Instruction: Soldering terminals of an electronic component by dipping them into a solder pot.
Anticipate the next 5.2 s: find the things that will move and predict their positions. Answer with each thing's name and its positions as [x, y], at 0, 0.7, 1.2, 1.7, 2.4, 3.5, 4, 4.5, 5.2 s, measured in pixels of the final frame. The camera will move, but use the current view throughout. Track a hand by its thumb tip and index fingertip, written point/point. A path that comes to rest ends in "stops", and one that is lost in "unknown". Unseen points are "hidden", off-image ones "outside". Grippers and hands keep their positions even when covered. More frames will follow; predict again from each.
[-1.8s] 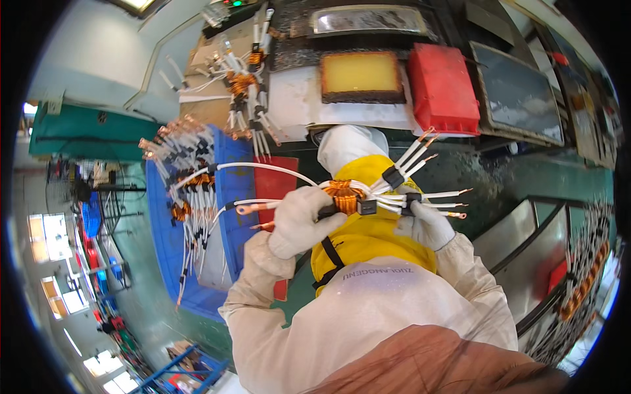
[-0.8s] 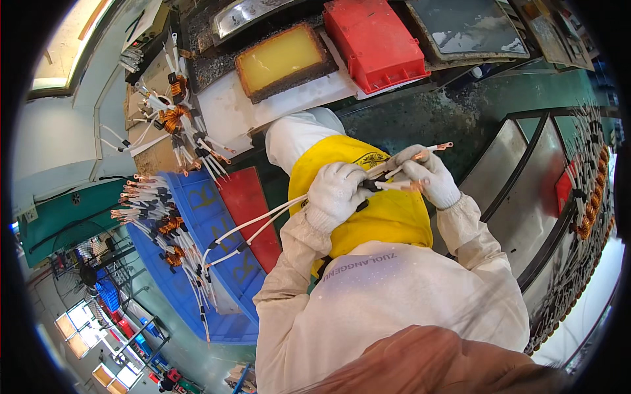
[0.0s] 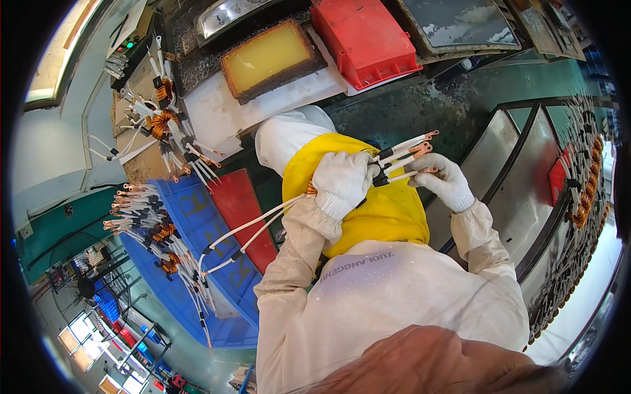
left hand: [373, 169]/[365, 165] [372, 168]/[362, 163] [359, 154]/[357, 143] [372, 173]/[366, 165] [370, 168]/[361, 164] [363, 164]/[356, 162] stops
right hand: [418, 180]/[412, 168] [406, 171]/[407, 141] [383, 156]/[370, 136] [448, 124]/[443, 115] [416, 168]/[419, 160] [422, 149]/[407, 146] [427, 149]/[411, 151] [434, 132]/[421, 127] [434, 151]/[421, 148]

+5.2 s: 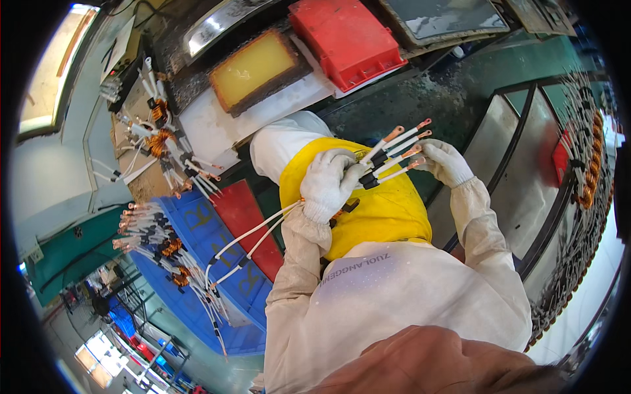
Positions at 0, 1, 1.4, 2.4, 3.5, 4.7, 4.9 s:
copper toroidal coil with white leads: [330, 194] [323, 195] [311, 180] [312, 164] [314, 164] [322, 160] [322, 158]
left hand: [359, 169]/[352, 165] [301, 218]/[296, 205] [285, 190]/[282, 183] [209, 175]/[240, 175] [237, 190]/[239, 183] [216, 148]/[225, 140] [205, 139]/[221, 131]
right hand: [429, 146]/[416, 144] [348, 196]/[338, 191] [327, 186]/[304, 165] [320, 175]/[309, 145] [322, 172]/[311, 146] [329, 173]/[315, 145] [329, 173]/[315, 146]

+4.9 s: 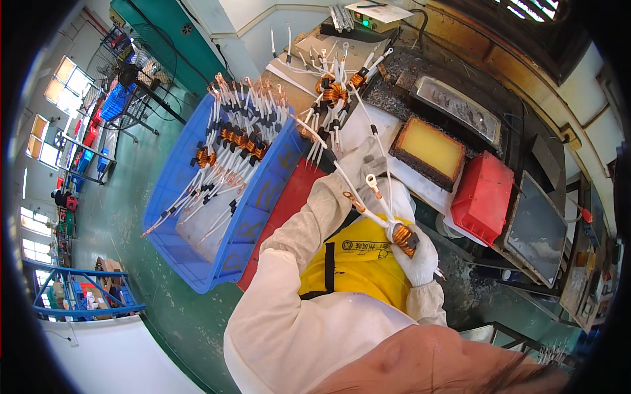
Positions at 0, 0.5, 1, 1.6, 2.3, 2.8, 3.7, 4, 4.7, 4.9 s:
copper toroidal coil with white leads: [403, 236] [404, 236] [404, 237] [406, 236] [411, 235] [408, 237] [420, 242] [418, 243] [407, 232] [409, 233]
left hand: [368, 137]/[372, 145] [372, 157]/[381, 164] [339, 116]/[352, 121] [299, 117]/[320, 127] [312, 138]/[327, 145] [340, 145]/[362, 143] [396, 169]/[387, 193] [397, 185]/[380, 202] [350, 152]/[360, 160] [333, 150]/[347, 154]
right hand: [397, 247]/[412, 226] [397, 248]/[413, 226] [396, 246]/[412, 225] [397, 247]/[413, 225] [402, 243]/[417, 224] [399, 245]/[415, 225] [431, 157]/[426, 148] [437, 155]/[429, 155] [406, 251]/[420, 212] [404, 247]/[431, 213]

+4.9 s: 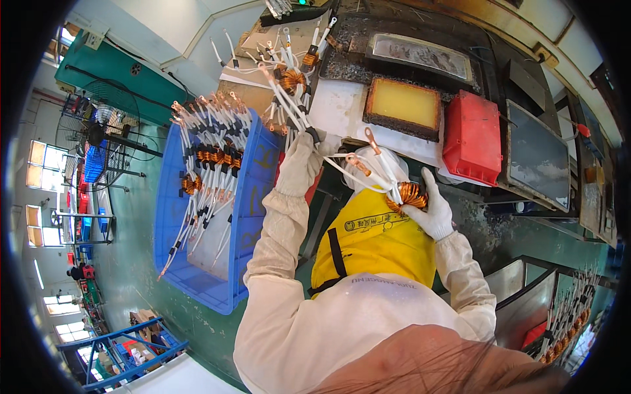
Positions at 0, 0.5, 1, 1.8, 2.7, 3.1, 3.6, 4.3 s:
copper toroidal coil with white leads: [406, 196] [466, 158] [486, 143] [473, 121] [473, 116] [472, 116] [479, 120] [482, 98]
left hand: [304, 137]/[319, 137] [383, 172]/[396, 179] [427, 148]/[436, 152] [415, 136]/[423, 137] [408, 121]/[420, 128] [408, 121]/[419, 128] [409, 112]/[420, 117] [432, 62]/[443, 74]
right hand: [406, 211]/[424, 169] [469, 163]/[492, 130] [487, 148]/[498, 113] [472, 124]/[460, 93] [464, 119]/[457, 91] [463, 119]/[457, 92] [477, 122]/[474, 88] [481, 100]/[490, 71]

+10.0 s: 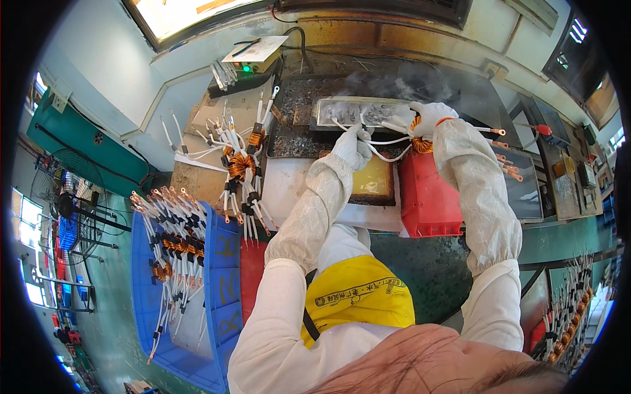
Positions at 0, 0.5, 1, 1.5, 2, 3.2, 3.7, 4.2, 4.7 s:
copper toroidal coil with white leads: [423, 134] [423, 133] [423, 135] [432, 146] stops
left hand: [357, 122]/[370, 129] [359, 119]/[371, 128] [360, 119]/[371, 128] [375, 116]/[380, 118] [401, 144]/[406, 144] [402, 163]/[405, 161] stops
right hand: [414, 130]/[413, 106] [416, 132]/[414, 105] [415, 132]/[417, 104] [432, 151]/[453, 122] [431, 154]/[452, 140] stops

